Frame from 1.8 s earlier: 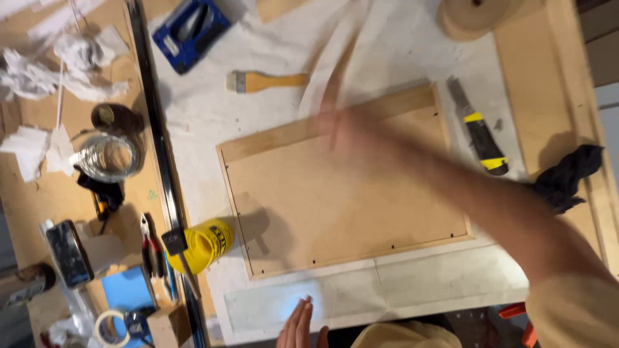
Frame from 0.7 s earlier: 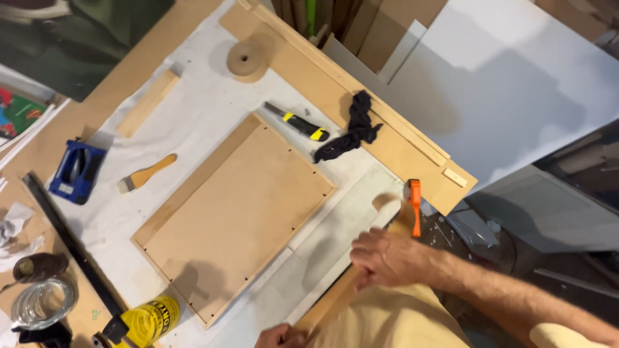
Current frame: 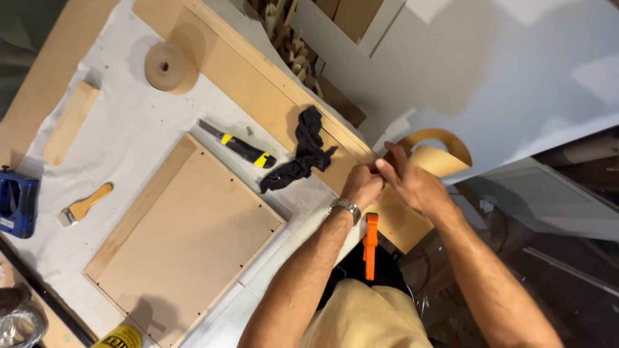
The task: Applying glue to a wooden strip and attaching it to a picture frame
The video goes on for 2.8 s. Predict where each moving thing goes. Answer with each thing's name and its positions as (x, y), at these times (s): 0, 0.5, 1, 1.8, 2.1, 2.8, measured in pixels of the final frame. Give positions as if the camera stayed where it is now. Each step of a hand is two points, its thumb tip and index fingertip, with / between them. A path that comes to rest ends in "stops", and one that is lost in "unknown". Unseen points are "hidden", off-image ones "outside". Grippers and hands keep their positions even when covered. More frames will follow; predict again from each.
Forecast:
brown paper tape strip: (437, 150) (368, 204) (283, 311) outside outside outside
left hand: (388, 174)/(387, 187) (361, 219)/(354, 237) outside outside outside outside
right hand: (378, 164)/(385, 146) (368, 156)/(371, 158) (344, 183)/(352, 154) (292, 316)/(305, 300) (293, 270)/(300, 252) (214, 322)/(210, 316)

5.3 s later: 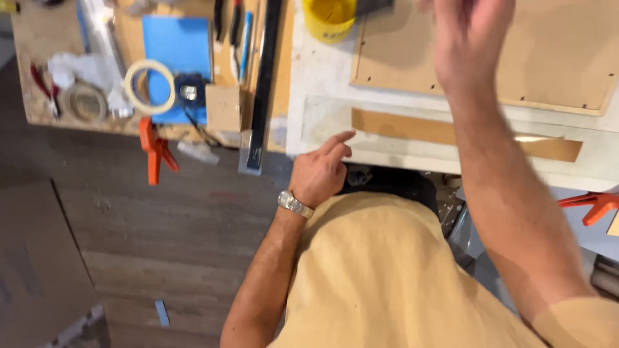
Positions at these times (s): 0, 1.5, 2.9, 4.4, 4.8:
black foam brush with wooden handle: (387, 4) outside outside (582, 137) (427, 127)
left hand: (333, 165)/(346, 156) (347, 164)/(354, 155) (348, 149)/(360, 133) (349, 150)/(353, 139) (356, 160)/(358, 148)
right hand: outside/(452, 21) outside outside (613, 147)/(610, 143) (456, 133)/(455, 128)

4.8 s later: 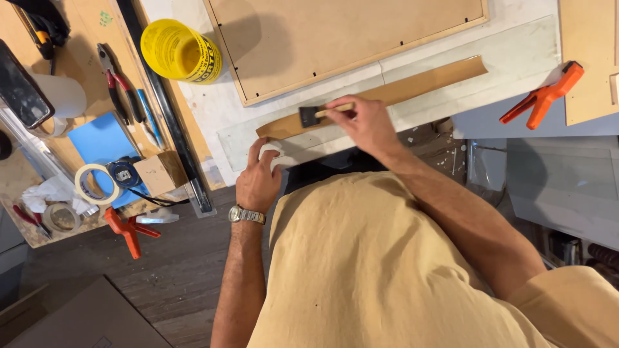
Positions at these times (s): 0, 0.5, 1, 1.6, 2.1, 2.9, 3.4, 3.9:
black foam brush with wooden handle: (323, 113) (511, 60) (348, 110) (379, 98) (588, 54) (353, 110) (260, 146) (231, 157)
left hand: (278, 169)/(277, 157) (279, 169)/(278, 158) (276, 165)/(276, 155) (272, 160)/(273, 152) (268, 159)/(270, 153) (271, 218)/(270, 210) (282, 250)/(280, 243) (282, 237)/(281, 229)
right hand: (331, 114)/(330, 109) (529, 61)/(528, 56) (358, 111)/(357, 105) (401, 97)/(399, 89) (590, 58)/(592, 50) (341, 114)/(354, 107) (247, 151)/(253, 143) (228, 162)/(226, 159)

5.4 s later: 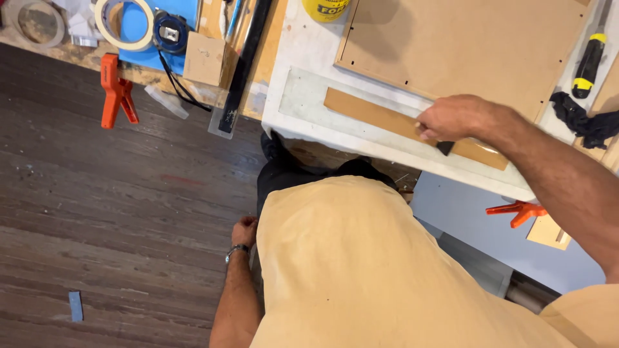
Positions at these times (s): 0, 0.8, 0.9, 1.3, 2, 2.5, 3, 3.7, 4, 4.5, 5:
brown paper tape strip: (408, 127) (408, 127) (408, 127) (408, 127) (408, 127) (408, 127) (408, 127) (408, 127) (408, 127) (408, 127) (427, 135)
black foam brush with wooden handle: (438, 141) (367, 112) (326, 103) (358, 93) (544, 189) (464, 150) (517, 179) outside outside outside outside
left hand: (258, 219)/(255, 218) (251, 201)/(250, 199) (248, 202)/(247, 200) (227, 192)/(226, 189) (231, 178)/(230, 173) (248, 183)/(259, 174) (291, 193)/(292, 188) (262, 189)/(260, 183) (248, 168)/(248, 172) (324, 100)/(326, 97) (338, 108)/(350, 101)
right hand: (416, 139)/(423, 138) (349, 105)/(359, 108) (311, 97)/(318, 98) (374, 78)/(376, 80) (556, 189)/(561, 193) (493, 154)/(496, 157) (545, 185)/(545, 186) (422, 12)/outside outside (477, 137)/(477, 137) (481, 171)/(491, 163)

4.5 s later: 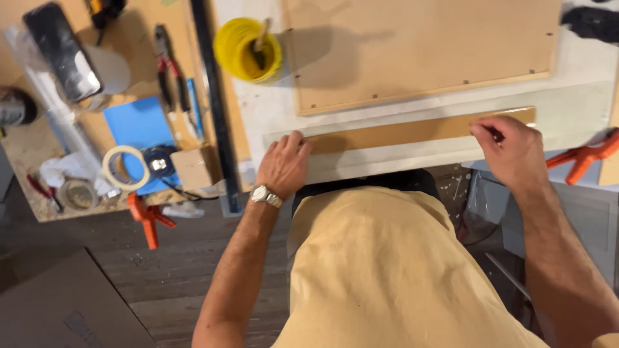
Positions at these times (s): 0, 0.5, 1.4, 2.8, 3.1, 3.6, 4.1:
brown paper tape strip: (418, 130) (431, 130) (425, 129) (421, 104) (429, 82) stops
left hand: (304, 156)/(305, 150) (318, 161)/(325, 153) (310, 150)/(313, 146) (307, 109)/(306, 106) (302, 95)/(291, 91) (301, 103)/(296, 95) (368, 121)/(332, 96)
right hand: (474, 127)/(474, 125) (502, 148)/(509, 136) (484, 146)/(487, 134) (544, 98)/(552, 93) (540, 64)/(546, 57) (528, 66)/(542, 63) (530, 65)/(544, 63)

